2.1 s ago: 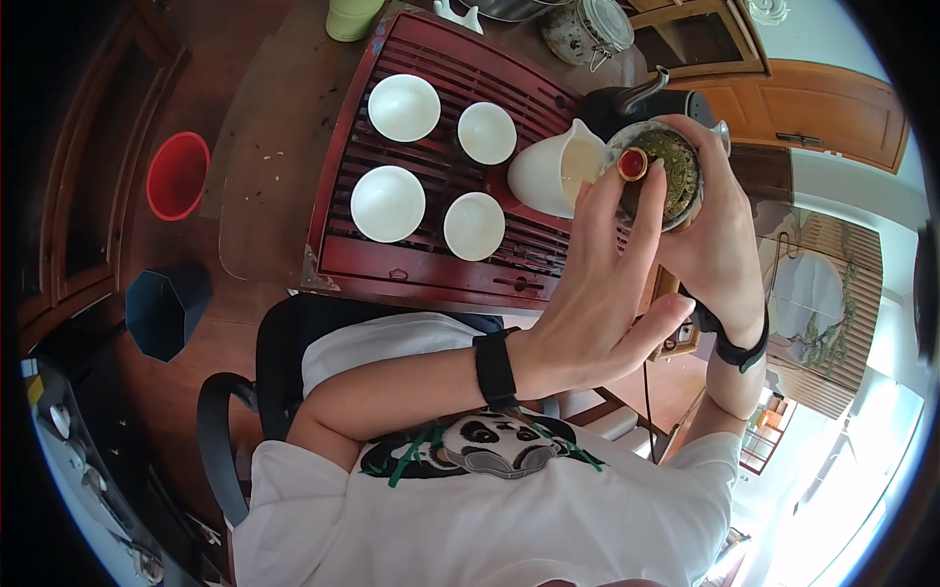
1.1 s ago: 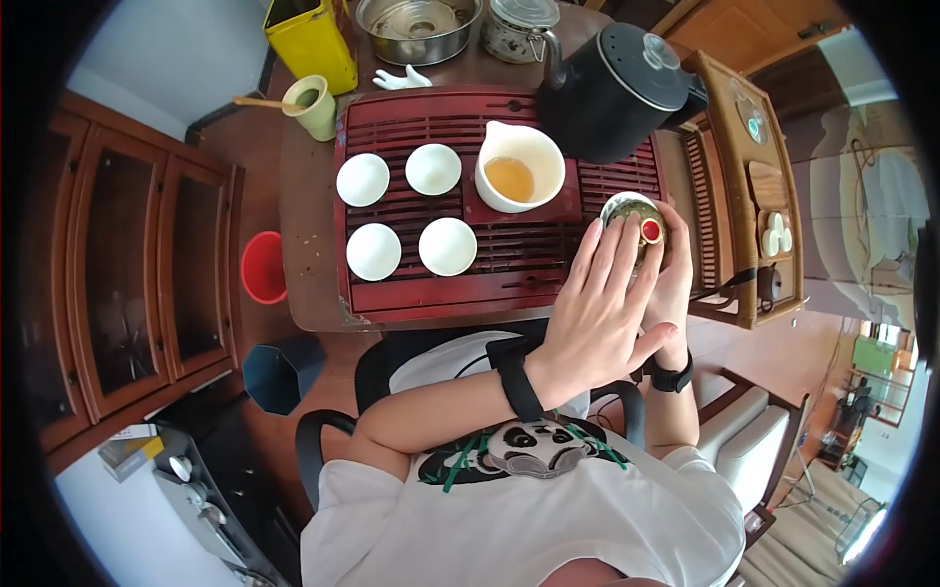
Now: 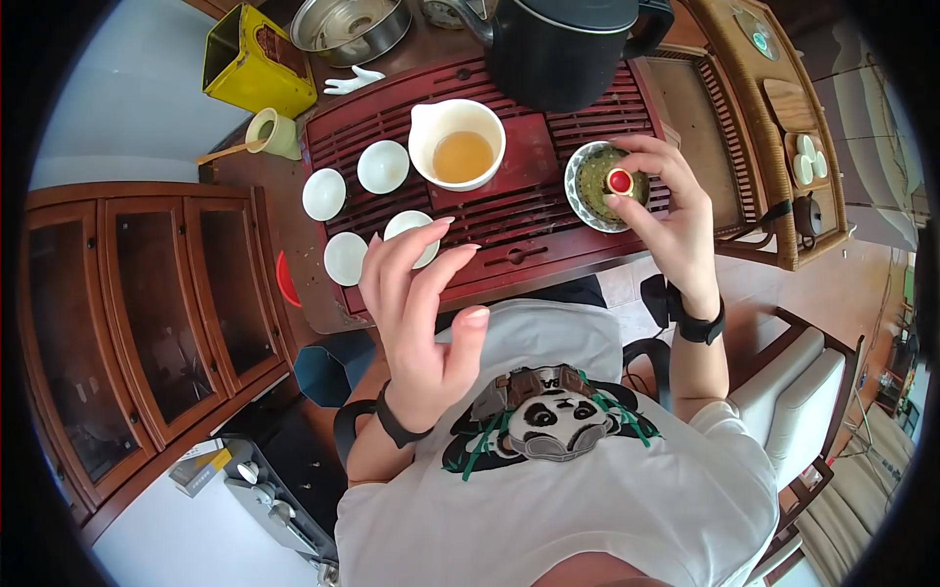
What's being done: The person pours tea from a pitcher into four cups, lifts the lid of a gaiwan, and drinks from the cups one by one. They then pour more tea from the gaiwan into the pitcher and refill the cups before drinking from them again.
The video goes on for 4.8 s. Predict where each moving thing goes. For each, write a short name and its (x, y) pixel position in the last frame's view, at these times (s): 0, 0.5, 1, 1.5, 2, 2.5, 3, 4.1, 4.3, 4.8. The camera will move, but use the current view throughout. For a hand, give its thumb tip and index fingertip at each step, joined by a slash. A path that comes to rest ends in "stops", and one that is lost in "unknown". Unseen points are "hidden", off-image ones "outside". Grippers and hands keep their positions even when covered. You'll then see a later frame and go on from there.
green gaiwan lid with red knob: (611, 182) (634, 171) (685, 172) (626, 181) (611, 182) (605, 187) (624, 174) (629, 159) (650, 175) (691, 190)
left hand: (487, 306)/(467, 253) (417, 268)/(391, 232) (512, 284)/(509, 256) (526, 294)/(526, 272) (570, 287)/(566, 259) (580, 281)/(576, 252) (564, 266)/(553, 257) (556, 245)/(546, 242) (555, 221)/(544, 219) (576, 187)/(556, 190)
right hand: (616, 198)/(623, 166) (650, 175)/(655, 150) (718, 165)/(680, 141) (639, 192)/(640, 162) (624, 199)/(615, 170) (616, 209)/(603, 177) (635, 193)/(631, 160) (645, 170)/(643, 138) (663, 179)/(662, 151) (722, 183)/(689, 156)

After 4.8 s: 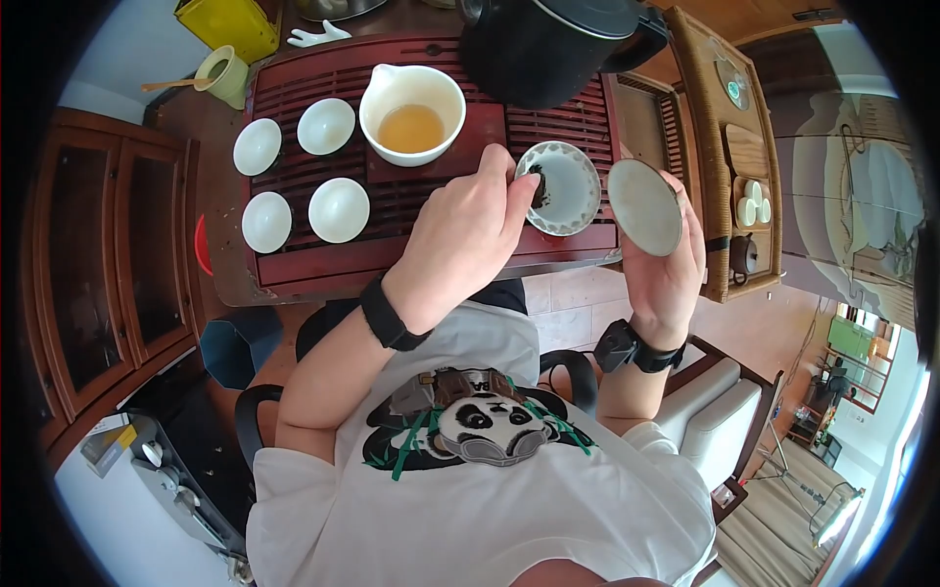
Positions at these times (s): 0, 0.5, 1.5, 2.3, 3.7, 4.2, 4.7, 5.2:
gaiwan bowl with patterned rim: (558, 188) (558, 188) (552, 189) (552, 185) (488, 185) (488, 185) (488, 185) hidden
green gaiwan lid with red knob: (645, 207) (619, 196) (561, 186) (560, 184) (543, 188) (543, 188) hidden hidden
white tea pitcher: (413, 114) (413, 114) (413, 114) (413, 114) (417, 115) (359, 109) (265, 128) (252, 118)
left hand: (527, 182)/(505, 183) (469, 214)/(470, 199) (316, 233)/(301, 254) (327, 268)/(303, 300) (250, 291)/(234, 309) (230, 308)/(226, 304) (237, 320)/(226, 327) (238, 320)/(222, 328)
right hand: (682, 204)/(652, 173) (637, 193)/(631, 171) (569, 196)/(579, 172) (526, 213)/(563, 141) (365, 155)/(458, 79) (322, 164)/(379, 51) (260, 192)/(267, 83) (251, 179)/(249, 83)

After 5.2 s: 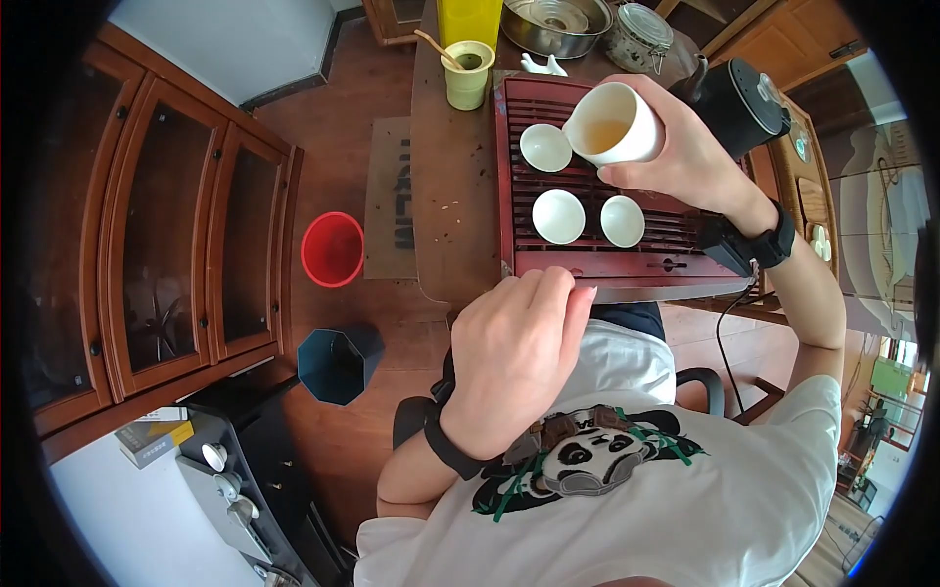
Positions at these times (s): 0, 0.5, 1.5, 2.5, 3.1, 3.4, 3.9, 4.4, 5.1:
white tea pitcher: (613, 125) (612, 122) (614, 118) (664, 138) (663, 137) (665, 135) (664, 137) (664, 143) (631, 199)
right hand: (604, 173)/(599, 93) (605, 174)/(593, 94) (608, 169)/(595, 88) (656, 181)/(652, 109) (656, 182)/(648, 111) (658, 182)/(649, 110) (656, 181)/(650, 111) (660, 176)/(654, 108) (635, 245)/(623, 150)

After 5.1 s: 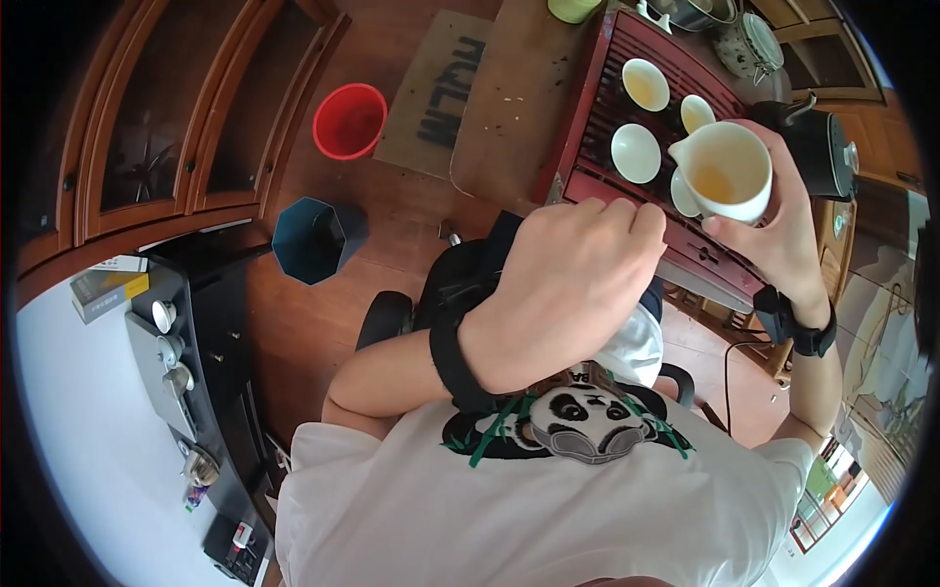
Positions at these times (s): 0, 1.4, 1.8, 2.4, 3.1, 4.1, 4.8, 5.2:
white tea pitcher: (723, 172) (724, 163) (721, 163) (726, 182) (747, 207) (746, 200) (759, 184) (759, 182)
left hand: (647, 246)/(628, 248) (650, 257)/(631, 251) (650, 257)/(633, 250) (651, 257)/(634, 252) (649, 243)/(640, 239) (648, 244)/(632, 242) (679, 228)/(707, 173) (679, 221)/(707, 164)
right hand: (709, 216)/(729, 125) (710, 220)/(717, 110) (706, 218)/(713, 111) (711, 235)/(733, 134) (728, 252)/(749, 167) (731, 243)/(747, 154) (732, 188)/(783, 177) (742, 216)/(812, 204)

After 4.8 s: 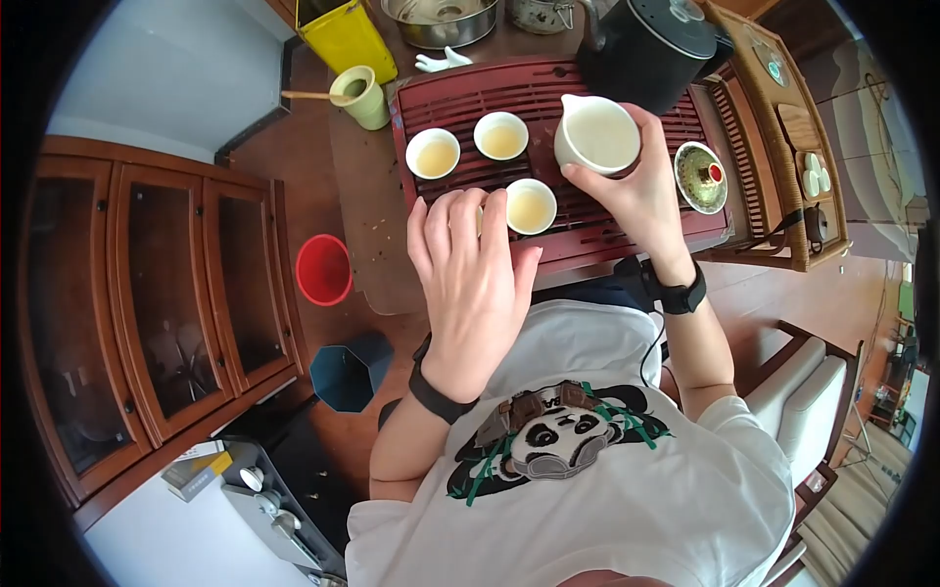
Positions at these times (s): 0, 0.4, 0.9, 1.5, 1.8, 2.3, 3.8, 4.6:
green gaiwan lid with red knob: (703, 176) (703, 176) (703, 175) (708, 189) (715, 185) (744, 181) (747, 192) (744, 193)
small white teacup: (529, 207) (529, 207) (549, 214) (626, 235) (641, 229) (669, 207) (558, 224) (538, 202)
left hand: (528, 253)/(505, 195) (540, 238)/(516, 177) (559, 240)/(544, 184) (636, 261)/(623, 198) (650, 257)/(638, 194) (675, 235)/(665, 171) (564, 245)/(557, 189) (546, 229)/(529, 173)
right hand: (569, 169)/(620, 106) (590, 189)/(661, 106) (671, 197)/(711, 139) (696, 202)/(714, 163) (710, 196)/(717, 170) (758, 182)/(748, 164) (764, 195)/(753, 171) (759, 195)/(749, 172)

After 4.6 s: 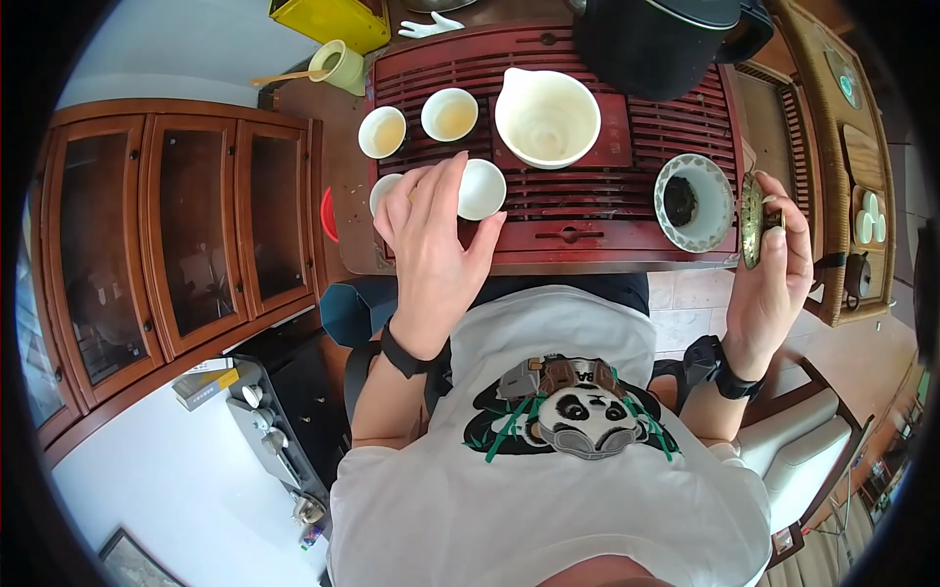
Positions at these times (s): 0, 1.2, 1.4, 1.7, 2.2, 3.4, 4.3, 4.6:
green gaiwan lid with red knob: (754, 220) (757, 219) (764, 221) (771, 223) (775, 226) (758, 220) stops
small white teacup: (389, 195) (449, 230) (569, 228) (648, 208) (689, 181) (403, 198) stops
left hand: (491, 218)/(465, 159) (491, 259)/(430, 185) (588, 274)/(563, 175) (647, 247)/(641, 161) (664, 212)/(721, 166) (428, 220)/(392, 173) (388, 168)/(384, 106) (396, 167)/(386, 96)
right hand: (773, 228)/(767, 194) (778, 228)/(773, 197) (778, 228)/(783, 200) (782, 231)/(789, 204) (785, 237)/(792, 208) (778, 228)/(773, 193) stops

